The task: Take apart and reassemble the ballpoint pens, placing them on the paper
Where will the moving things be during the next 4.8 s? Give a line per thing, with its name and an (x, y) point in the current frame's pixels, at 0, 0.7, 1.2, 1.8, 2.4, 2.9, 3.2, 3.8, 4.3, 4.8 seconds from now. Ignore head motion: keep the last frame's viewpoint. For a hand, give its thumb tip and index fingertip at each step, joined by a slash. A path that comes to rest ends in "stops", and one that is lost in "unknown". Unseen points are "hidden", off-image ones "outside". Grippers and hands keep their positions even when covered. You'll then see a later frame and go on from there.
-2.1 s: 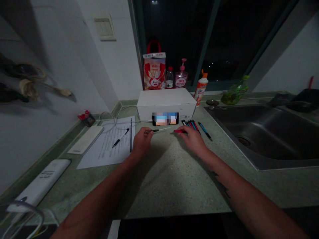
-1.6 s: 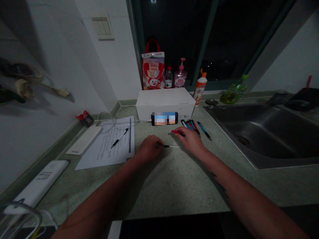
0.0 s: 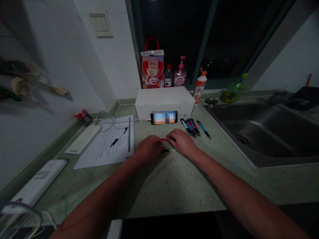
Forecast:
black pen grip section: (165, 151) (158, 138) (158, 142) (155, 140) (167, 138) (167, 140) (166, 139) (170, 160) (167, 162) (166, 150)
thin white ink refill: (172, 150) (168, 138) (167, 140) (165, 145) stops
left hand: (162, 147)/(162, 146) (157, 142)/(160, 140) (160, 142)/(160, 144) (157, 140)/(158, 139) (162, 139)/(164, 138) (163, 138)/(165, 138) (164, 139)/(165, 138) (161, 139)/(163, 139) (149, 140)/(154, 141) (152, 142)/(153, 141)
right hand: (169, 140)/(168, 139) (175, 136)/(174, 137) (171, 139)/(170, 141) (169, 144)/(168, 142) (171, 135)/(172, 141) (168, 138)/(168, 141) (167, 139)/(167, 140) (165, 145)/(165, 145) (169, 165)/(172, 162) (168, 153)/(163, 149)

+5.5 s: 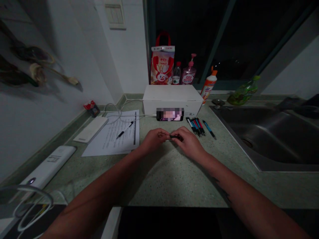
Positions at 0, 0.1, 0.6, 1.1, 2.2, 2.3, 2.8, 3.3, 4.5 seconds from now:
black pen grip section: (175, 137) (175, 137) (172, 135) (173, 134) (175, 146) stops
left hand: (169, 137)/(169, 137) (168, 137)/(169, 137) (168, 136)/(168, 136) (167, 134)/(167, 134) (168, 147)/(170, 147) (168, 146)/(169, 147) (160, 134)/(161, 136) (160, 139)/(162, 143) (161, 137)/(164, 136)
right hand: (173, 138)/(171, 137) (173, 138)/(171, 137) (172, 135)/(171, 135) (173, 135)/(173, 135) (175, 139)/(174, 140) (175, 139)/(174, 140) (175, 139)/(175, 141) (176, 139)/(176, 142) (174, 137)/(173, 137)

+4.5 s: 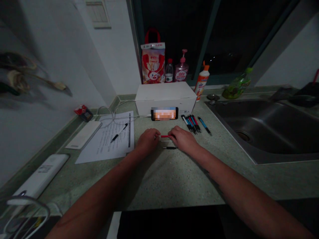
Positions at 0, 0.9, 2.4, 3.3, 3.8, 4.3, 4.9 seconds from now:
red ballpoint pen barrel: (166, 136) (174, 129) (174, 126) (173, 129) (168, 132) stops
black pen grip section: (171, 147) (171, 147) (171, 148) (156, 128) (162, 132) stops
thin white ink refill: (166, 140) (169, 141) hidden (164, 129) hidden hidden hidden
left hand: (157, 137)/(160, 136) (161, 142)/(162, 140) (169, 148)/(170, 146) (153, 129)/(156, 128) (158, 133)/(161, 132) (160, 135)/(161, 135) (160, 136)/(161, 136)
right hand: (170, 137)/(169, 136) (171, 131)/(170, 129) (178, 130)/(170, 124) (179, 133)/(169, 128) (173, 135)/(166, 131) (170, 135)/(167, 135) (170, 135)/(166, 136)

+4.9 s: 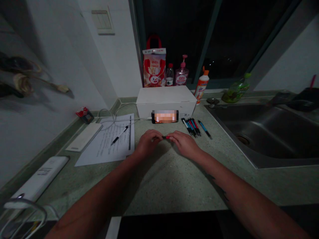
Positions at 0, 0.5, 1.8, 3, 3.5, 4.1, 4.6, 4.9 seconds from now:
red ballpoint pen barrel: (169, 137) (169, 137) (170, 137) (169, 139) (171, 131) (174, 136) stops
black pen grip section: (163, 137) (161, 137) (163, 136) (163, 137) (162, 133) (171, 144) (170, 144) (168, 140)
left hand: (161, 139)/(162, 139) (161, 137)/(161, 135) (160, 136)/(159, 135) (160, 136)/(161, 136) (159, 135)/(159, 136) (172, 150)/(168, 150) (171, 149)/(168, 149) (167, 144)/(165, 144)
right hand: (170, 138)/(166, 139) (169, 138)/(166, 138) (170, 137)/(166, 137) (168, 138)/(166, 140) (174, 129)/(175, 127) (173, 129)/(177, 125) (174, 129)/(177, 124) (175, 127)/(176, 122)

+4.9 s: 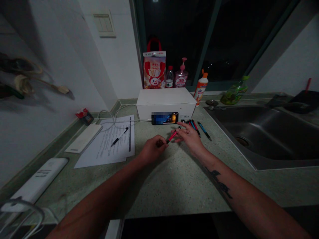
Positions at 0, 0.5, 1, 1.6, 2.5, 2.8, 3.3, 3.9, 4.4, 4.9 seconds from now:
red ballpoint pen barrel: (173, 135) (173, 134) (190, 117) (201, 124) (199, 128) stops
white and black ballpoint pen barrel: (123, 133) (123, 133) (123, 133) (141, 135) (169, 136) (170, 134) (169, 136) (172, 138) stops
black pen grip section: (116, 141) (116, 141) (116, 141) (114, 143) (159, 136) (161, 135) (162, 137) (163, 137) stops
left hand: (167, 145)/(165, 146) (164, 142)/(163, 143) (161, 140)/(161, 138) (134, 130)/(134, 126) (160, 140)/(164, 138) (158, 136)/(160, 139) (160, 137)/(161, 139) (160, 139)/(160, 137) (160, 137)/(159, 139) (160, 137)/(159, 140)
right hand: (175, 129)/(176, 123) (175, 128)/(176, 124) (186, 125)/(185, 122) (199, 124)/(201, 124) (171, 137)/(170, 139) (173, 135)/(173, 136) (172, 135)/(172, 137) (172, 139)/(170, 138) stops

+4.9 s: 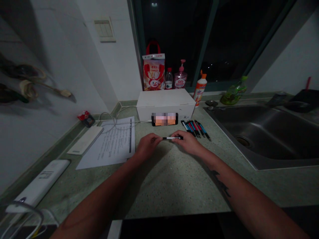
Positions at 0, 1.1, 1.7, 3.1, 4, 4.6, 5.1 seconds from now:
white and black ballpoint pen barrel: (172, 138) (178, 129) (169, 139) (166, 139) stops
black pen grip section: (164, 139) (159, 136) (164, 148) (164, 148) (160, 139) (157, 141) (154, 141)
thin white ink refill: hidden (168, 130) (171, 147) (171, 147) (168, 138) (167, 139) (167, 144)
left hand: (160, 138)/(160, 141) (158, 139)/(157, 136) (162, 144)/(163, 138) (158, 140)/(160, 141) (158, 142)/(162, 139) (160, 141)/(161, 141) (156, 141)/(157, 142)
right hand: (172, 140)/(171, 138) (176, 130)/(176, 130) (172, 140)/(168, 139) (170, 140)/(168, 139) (173, 139)/(172, 140) (172, 140)/(171, 141) (175, 143)/(173, 145)

